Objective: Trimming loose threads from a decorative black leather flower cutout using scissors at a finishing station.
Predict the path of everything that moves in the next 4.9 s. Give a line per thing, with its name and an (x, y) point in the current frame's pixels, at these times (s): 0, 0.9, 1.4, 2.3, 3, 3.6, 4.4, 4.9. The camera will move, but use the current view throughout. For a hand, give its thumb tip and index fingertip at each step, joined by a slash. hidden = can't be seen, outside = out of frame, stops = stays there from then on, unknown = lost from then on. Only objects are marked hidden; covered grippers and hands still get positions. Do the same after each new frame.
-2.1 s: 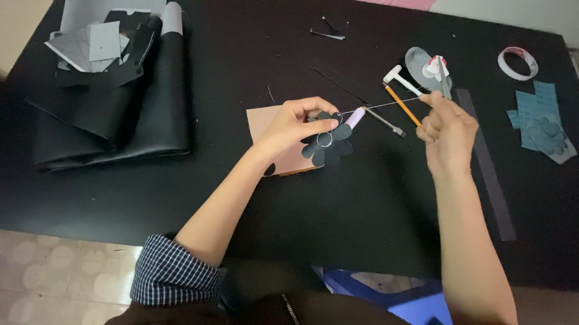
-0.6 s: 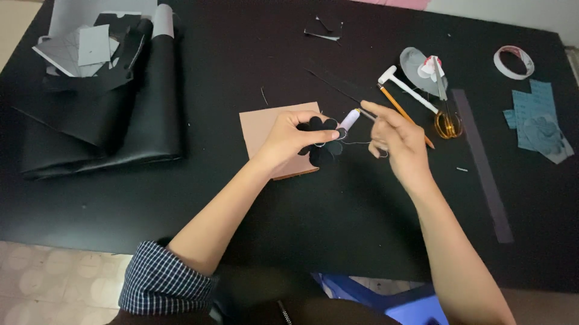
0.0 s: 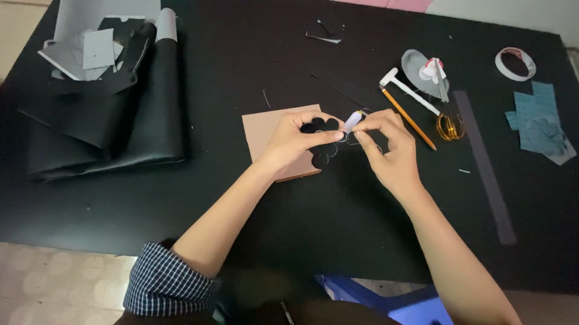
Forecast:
left hand: (344, 136)/(341, 120) (346, 137)/(343, 125) (349, 139)/(344, 129) (350, 143)/(342, 137) (347, 139)/(343, 128) stops

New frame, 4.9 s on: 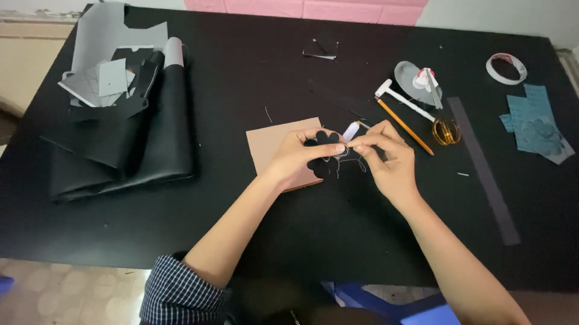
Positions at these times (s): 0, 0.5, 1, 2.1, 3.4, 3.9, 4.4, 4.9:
black leather flower cutout: (325, 153) (326, 156) (327, 157) (328, 148) (260, 110) (304, 133) (327, 146) (328, 146)
needle with white thread: (348, 154) (348, 156) (346, 158) (344, 156) (345, 100) (345, 164) (350, 154) (350, 154)
left hand: (345, 148)/(342, 141) (346, 154)/(345, 146) (349, 155)/(354, 141) (344, 145)/(341, 131) (267, 102)/(259, 99) (322, 121)/(313, 115) (344, 134)/(337, 127) (346, 137)/(340, 129)
right hand: (358, 143)/(350, 146) (357, 145)/(351, 149) (353, 151)/(348, 152) (347, 148)/(348, 164) (479, 98)/(472, 96) (403, 127)/(397, 118) (356, 148)/(355, 144) (355, 146)/(353, 141)

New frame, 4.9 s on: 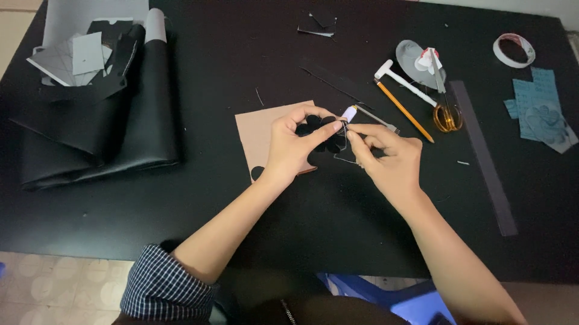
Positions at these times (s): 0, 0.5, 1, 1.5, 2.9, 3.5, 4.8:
black leather flower cutout: (321, 133) (321, 133) (322, 134) (324, 133) (267, 104) (323, 140) (337, 137)
needle with white thread: (345, 142) (346, 142) (345, 143) (343, 140) (286, 140) (338, 143) (350, 133)
left hand: (340, 123)/(334, 114) (340, 122)/(333, 113) (342, 125)/(337, 116) (340, 128)/(341, 122) (274, 89)/(272, 82) (340, 138)/(341, 125) (330, 142)/(329, 123)
right hand: (350, 133)/(348, 127) (351, 132)/(348, 127) (353, 130)/(348, 128) (354, 134)/(348, 125) (324, 173)/(304, 170) (350, 129)/(347, 133) (383, 106)/(383, 111)

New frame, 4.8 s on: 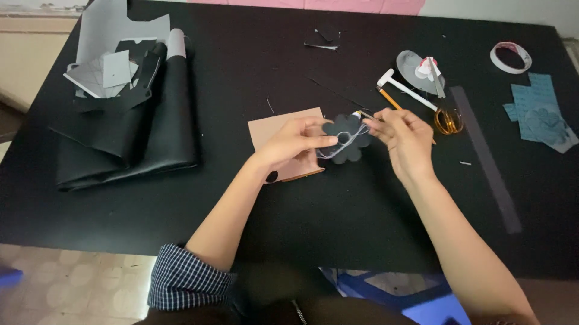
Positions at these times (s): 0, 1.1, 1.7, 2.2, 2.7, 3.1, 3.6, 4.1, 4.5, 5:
black leather flower cutout: (343, 139) (342, 160) (335, 151) (318, 147) (319, 149) (316, 148) (319, 170) (330, 155) (328, 153) (317, 146)
needle with white thread: (355, 135) (352, 155) (349, 129) (360, 130) (381, 126) (400, 115) (393, 148) (356, 145) (340, 138) (340, 137)
left hand: (337, 143)/(335, 127) (351, 150)/(354, 141) (338, 131)/(342, 125) (322, 126)/(327, 124) (321, 132)/(327, 134) (317, 129)/(322, 132) (328, 139)/(336, 145) (336, 145)/(336, 136) (343, 142)/(343, 138) (329, 131)/(331, 133)
right hand: (384, 109)/(384, 114) (367, 118)/(362, 126) (399, 106)/(395, 107) (416, 98)/(411, 101) (471, 94)/(468, 87) (507, 94)/(506, 89) (489, 89)/(487, 87) (368, 128)/(372, 117) (349, 140)/(343, 132) (352, 139)/(349, 138)

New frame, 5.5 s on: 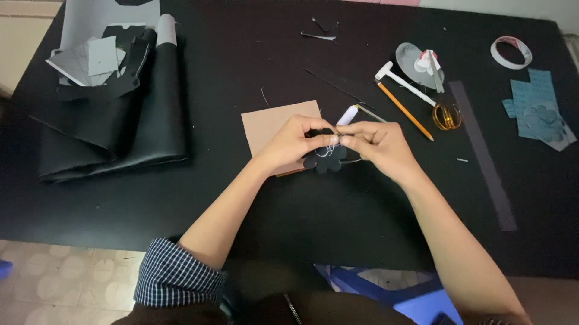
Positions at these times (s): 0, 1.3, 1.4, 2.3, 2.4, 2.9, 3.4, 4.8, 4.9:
black leather flower cutout: (323, 150) (313, 138) (311, 139) (298, 150) (298, 149) (300, 128) (309, 127) (320, 129) (320, 130)
needle with white thread: (337, 142) (376, 104) (378, 103) (392, 120) (391, 121) (395, 117) (375, 134) (347, 132) (346, 133)
left hand: (338, 139)/(343, 138) (330, 127)/(330, 125) (329, 127)/(329, 125) (313, 141)/(314, 142) (314, 140)/(312, 142) (311, 124)/(309, 119) (328, 128)/(316, 121) (341, 132)/(328, 138) (339, 131)/(327, 138)
right hand: (343, 137)/(336, 129) (428, 92)/(427, 96) (427, 92)/(424, 97) (511, 83)/(506, 77) (513, 82)/(510, 88) (511, 90)/(503, 82) (429, 98)/(423, 84) (351, 125)/(347, 127) (351, 124)/(348, 127)

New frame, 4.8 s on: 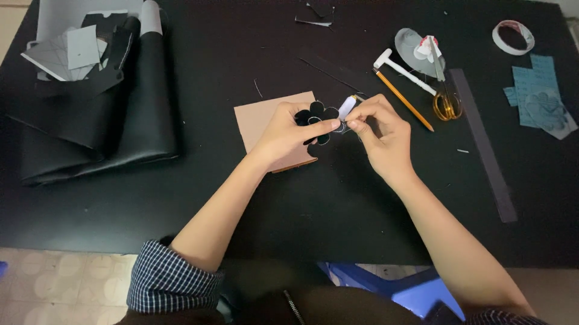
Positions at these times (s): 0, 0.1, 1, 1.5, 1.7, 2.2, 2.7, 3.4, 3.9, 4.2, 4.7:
black leather flower cutout: (317, 123) (316, 124) (315, 124) (317, 125) (317, 125) (319, 130) (318, 129) (321, 130) (267, 83) (231, 72) (239, 75)
needle with white thread: (345, 125) (344, 126) (343, 127) (344, 127) (343, 127) (344, 132) (344, 137) (334, 133) (306, 100) (283, 101) (299, 115)
left hand: (339, 126)/(325, 133) (337, 125)/(324, 133) (336, 125)/(323, 134) (339, 125)/(322, 134) (339, 125)/(325, 132) (336, 130)/(323, 136) (341, 131)/(326, 137) (332, 125)/(321, 132) (278, 76)/(273, 80) (237, 63)/(234, 71) (253, 65)/(251, 73)
right hand: (349, 118)/(345, 120) (349, 117)/(346, 120) (346, 124)/(344, 124) (342, 126)/(339, 127) (342, 125)/(341, 125) (340, 127)/(338, 116) (343, 125)/(337, 106) (336, 126)/(332, 123) (347, 121)/(345, 132) (353, 121)/(345, 132) (369, 108)/(355, 110)

